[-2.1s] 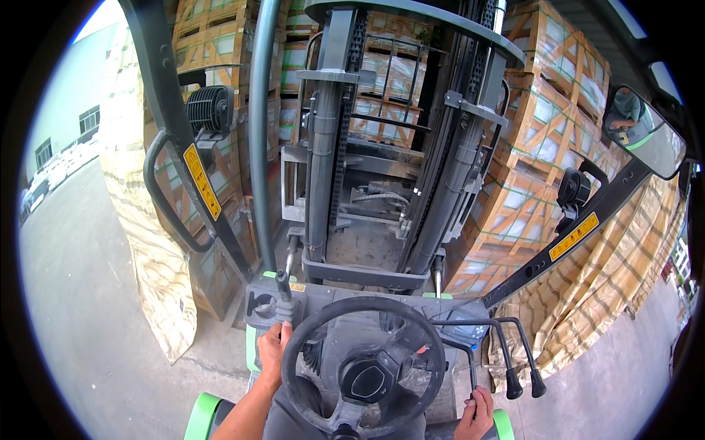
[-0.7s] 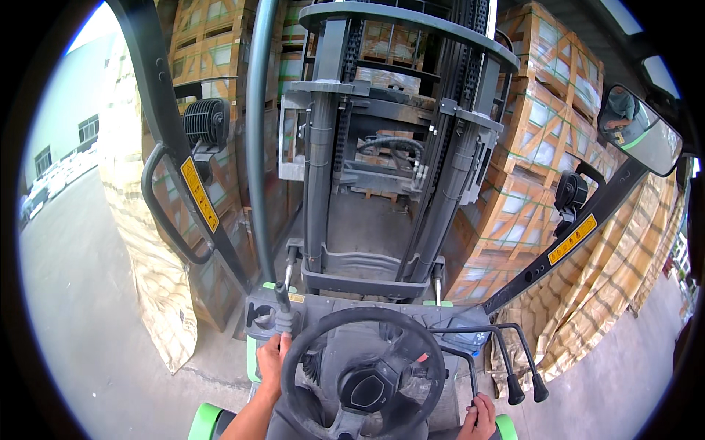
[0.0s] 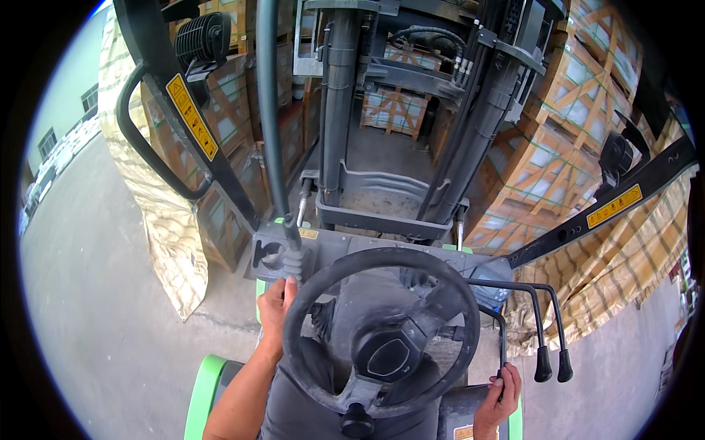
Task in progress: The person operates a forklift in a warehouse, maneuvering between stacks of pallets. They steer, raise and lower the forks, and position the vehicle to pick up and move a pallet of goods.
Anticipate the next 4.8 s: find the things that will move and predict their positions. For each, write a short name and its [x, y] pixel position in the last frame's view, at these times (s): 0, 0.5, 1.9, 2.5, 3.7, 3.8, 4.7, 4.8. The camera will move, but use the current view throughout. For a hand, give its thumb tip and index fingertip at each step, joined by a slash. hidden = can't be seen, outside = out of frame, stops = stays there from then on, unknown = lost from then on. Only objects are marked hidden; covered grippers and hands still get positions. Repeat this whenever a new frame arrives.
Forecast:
black steering wheel with knob: [381, 335] [381, 335] [381, 335] [381, 335] [378, 331] [377, 331] [384, 323] [384, 321]
black lift control lever: [503, 376] [512, 366] [508, 374] [523, 356] [510, 340] stops
left hand: [293, 276]/[288, 301] [292, 275]/[288, 297] [287, 278]/[285, 299] [286, 279]/[283, 301] [289, 277]/[287, 294] [290, 280]/[288, 293] [299, 275]/[300, 292] [300, 274]/[299, 290]
right hand: [500, 381]/[502, 370] [512, 367]/[513, 355] [510, 375]/[509, 364] [523, 362]/[539, 345] [275, 348]/[282, 335] [284, 316]/[295, 305] [361, 401]/[376, 397] [339, 397]/[349, 393]

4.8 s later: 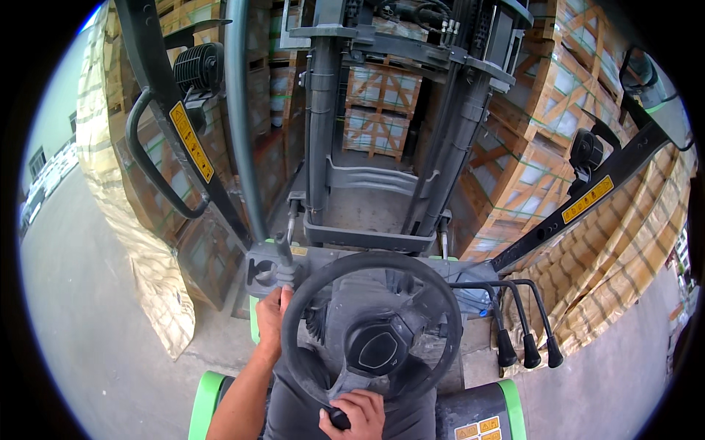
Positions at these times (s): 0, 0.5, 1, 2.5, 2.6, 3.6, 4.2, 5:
black steering wheel with knob: [372, 334] [369, 327] [367, 313] [366, 243] [366, 241] [368, 177] stops
black lift control lever: [506, 348] [506, 348] [506, 348] [506, 348] [506, 348] [478, 250] [479, 216] [469, 219]
green forklift: [369, 260] [369, 254] [369, 242] [365, 191] [366, 191] [370, 171] [372, 165] [373, 154]
left hand: [288, 286]/[287, 304] [285, 280]/[285, 299] [287, 266]/[284, 286] [304, 201]/[301, 219] [304, 200]/[301, 217] [312, 176]/[309, 193] [318, 167]/[314, 184] [323, 156]/[318, 170]
right hand: [326, 409]/[337, 403] [307, 394]/[315, 385] [321, 386]/[329, 375] [406, 261]/[417, 255] [411, 254]/[421, 249] [461, 218]/[472, 210] [461, 179]/[469, 180] [444, 180]/[454, 174]

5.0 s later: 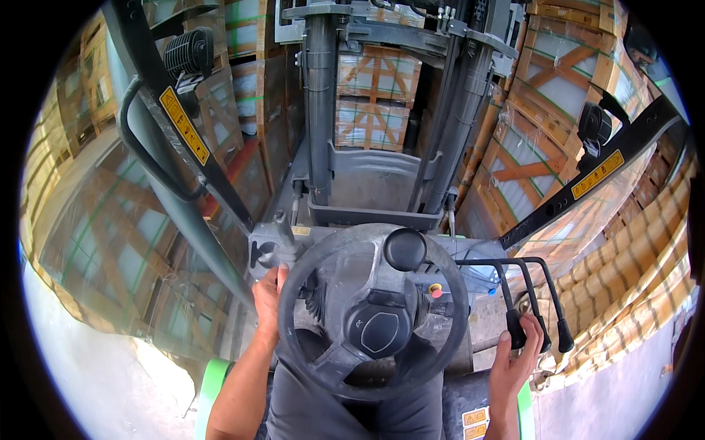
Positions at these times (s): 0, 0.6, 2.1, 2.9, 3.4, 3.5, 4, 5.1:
black steering wheel with knob: [373, 316] [363, 285] [370, 234] [377, 199] [379, 180] [380, 178] [380, 164] [378, 142]
black lift control lever: [515, 329] [449, 135] stops
green forklift: [373, 238] [372, 209] [373, 162] [374, 136] [375, 126] [375, 124] [376, 113] [374, 101]
left hand: [284, 264]/[282, 286] [279, 240]/[284, 254] [302, 187]/[303, 205] [319, 157]/[319, 171] [327, 147]/[324, 158] [328, 145]/[325, 155] [332, 132]/[330, 143] [337, 116]/[335, 128]
right hand: [503, 335]/[521, 319] [293, 220]/[297, 206] [321, 263]/[322, 251] [321, 147]/[323, 138] [336, 120]/[338, 114] [338, 118]/[339, 112] [342, 107]/[344, 101] [353, 131]/[354, 122]

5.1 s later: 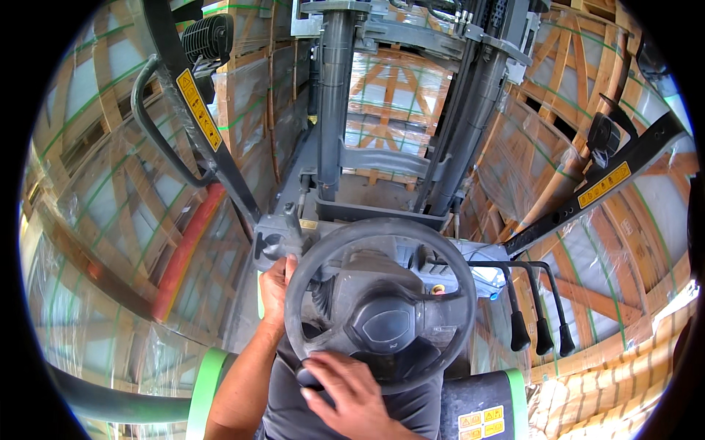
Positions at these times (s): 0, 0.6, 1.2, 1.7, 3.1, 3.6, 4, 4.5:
black steering wheel with knob: [381, 309] [396, 267] stops
black lift control lever: [519, 332] [519, 332] [511, 285] [516, 290] [523, 313] [520, 311] [524, 308] [535, 337]
black tilt control lever: [543, 337] [537, 299] [518, 282] [518, 282] [518, 282] [518, 282] [518, 282] [542, 275]
green forklift: [380, 234] [383, 209] [385, 196] [387, 193] stops
wooden pallet crate of goods: [414, 14] [414, 14] [414, 14] [414, 14] [414, 14] [423, 9] [424, 10] [430, 2]
left hand: [296, 255]/[295, 277] [303, 233]/[304, 255] [308, 230]/[311, 252] [313, 226]/[315, 249] [317, 221]/[318, 244] [316, 215]/[318, 238] [316, 214]/[316, 238] [317, 228]/[319, 249]
right hand: [316, 387]/[318, 363] [526, 290]/[530, 282] [512, 293]/[517, 285] [514, 292]/[519, 285] [523, 307]/[522, 309] [521, 301]/[520, 303] [521, 297]/[523, 293] [538, 270]/[543, 262]

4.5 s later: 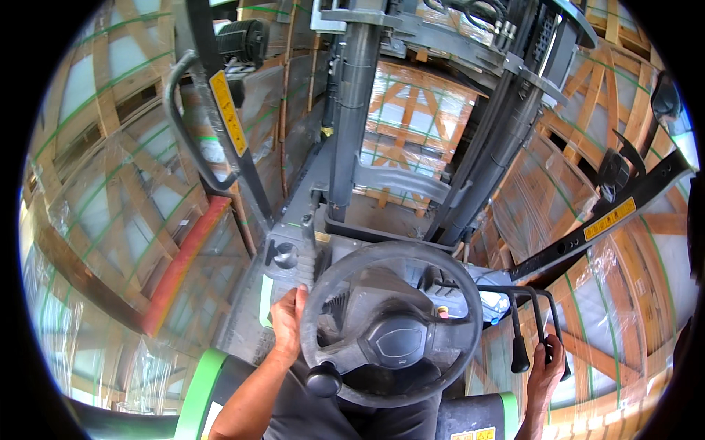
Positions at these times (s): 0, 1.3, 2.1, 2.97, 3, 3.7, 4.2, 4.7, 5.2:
black steering wheel with knob: [392, 328] [423, 322] [398, 327] [397, 390] [397, 394] outside outside outside outside
black tilt control lever: [544, 351] hidden [551, 405] stops
green forklift: [386, 254] [313, 266] [380, 254] [387, 336] [386, 343] [381, 437] outside outside hidden
wooden pallet crate of goods: [454, 19] hidden [445, 4] outside outside hidden hidden hidden hidden
left hand: [301, 289]/[303, 308] [318, 294]/[320, 296] [300, 303]/[306, 317] [282, 371]/[290, 385] [282, 375]/[290, 388] [269, 436]/[278, 439] outside outside outside
right hand: [541, 349]/[548, 339] [333, 297]/[331, 282] [404, 255]/[418, 242] [386, 360]/[407, 352] [387, 367]/[408, 360] outside outside unknown

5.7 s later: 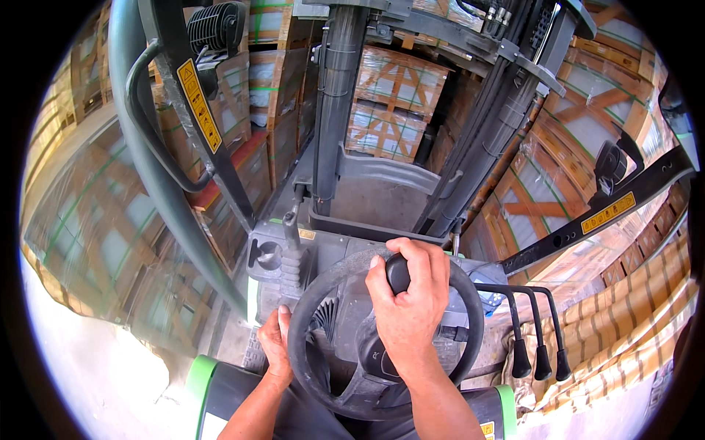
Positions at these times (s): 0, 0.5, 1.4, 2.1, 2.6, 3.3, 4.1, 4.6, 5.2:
black steering wheel with knob: [386, 337] [380, 401] [376, 389] stops
black lift control lever: [521, 360] [521, 360] [521, 360] [539, 437] outside outside outside outside outside
green forklift: [374, 249] [370, 294] [362, 398] [357, 422] outside outside outside outside outside
wooden pallet crate of goods: [443, 10] outside outside outside [551, 7] [557, 33] hidden [635, 82] [591, 324]
left hand: [283, 307]/[288, 327] [272, 344]/[279, 363] [258, 415]/[267, 427] outside outside outside outside outside outside
right hand: [378, 262]/[394, 244] [371, 321]/[390, 307] outside outside outside outside outside outside outside

